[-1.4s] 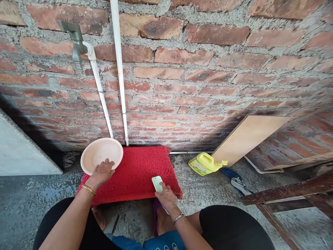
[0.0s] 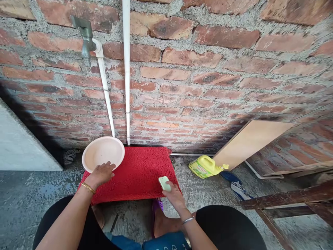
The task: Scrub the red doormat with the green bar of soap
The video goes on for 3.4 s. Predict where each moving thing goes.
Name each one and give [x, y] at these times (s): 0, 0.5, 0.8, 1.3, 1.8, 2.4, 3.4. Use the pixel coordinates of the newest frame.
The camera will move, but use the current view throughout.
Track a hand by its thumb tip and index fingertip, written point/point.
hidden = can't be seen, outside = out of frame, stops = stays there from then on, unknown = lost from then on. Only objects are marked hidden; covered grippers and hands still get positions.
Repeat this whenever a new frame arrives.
pale green bar of soap: [165, 183] [162, 183] [160, 182] [158, 186] [162, 174] [150, 184] [142, 179]
left hand: [111, 173]/[115, 167] [110, 174]/[115, 168] [111, 174]/[115, 169] [110, 175]/[114, 170] [108, 176]/[112, 171] [105, 179]/[109, 173] [88, 168]/[90, 162]

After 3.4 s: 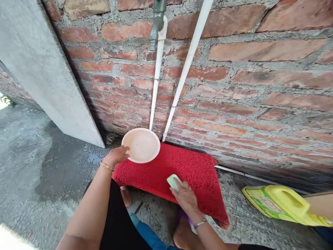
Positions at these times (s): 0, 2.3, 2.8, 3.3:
pale green bar of soap: [175, 183] hidden [200, 202] [190, 198]
left hand: [127, 155]/[128, 150] [134, 159]/[136, 154] stops

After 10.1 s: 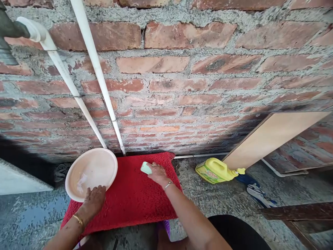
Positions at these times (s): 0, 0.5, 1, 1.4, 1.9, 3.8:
pale green bar of soap: [175, 169] [174, 166] [172, 164] [123, 169] [172, 174] [162, 200]
left hand: [100, 195]/[105, 189] [102, 194]/[105, 187] [100, 196]/[106, 187] [101, 197]/[105, 189] [92, 202]/[99, 193] [77, 234]/[86, 214]

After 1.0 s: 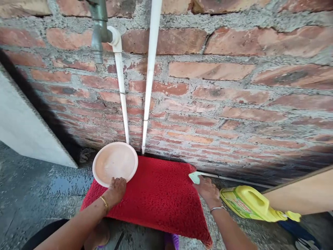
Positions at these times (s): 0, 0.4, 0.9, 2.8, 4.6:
pale green bar of soap: [195, 178] [142, 168] [193, 188] [180, 213] hidden
left hand: [119, 187]/[124, 181] [120, 188]/[123, 182] [113, 190]/[118, 184] [102, 215]/[109, 199] [101, 212]/[108, 198]
right hand: [193, 182]/[195, 176] [143, 175]/[141, 166] [193, 195]/[188, 186] [182, 226]/[179, 210] unknown

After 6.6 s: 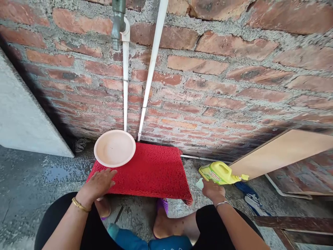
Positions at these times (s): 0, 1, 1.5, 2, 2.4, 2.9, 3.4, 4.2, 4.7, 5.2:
pale green bar of soap: [200, 184] [155, 188] [131, 190] [201, 196] [123, 178] [182, 175] [148, 173] [175, 177] [163, 178] [169, 168]

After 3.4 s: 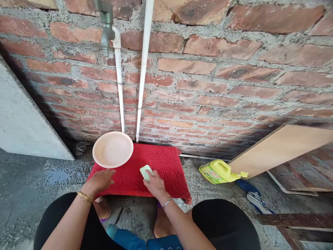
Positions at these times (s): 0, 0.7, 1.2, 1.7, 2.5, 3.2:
pale green bar of soap: [146, 173] [173, 176] [162, 178] [168, 167] [157, 167] [148, 176]
right hand: [146, 180]/[147, 170] [170, 179]/[172, 174] [160, 183]/[162, 176] [161, 168]/[168, 167] [151, 169]/[157, 167] [144, 182]/[148, 176]

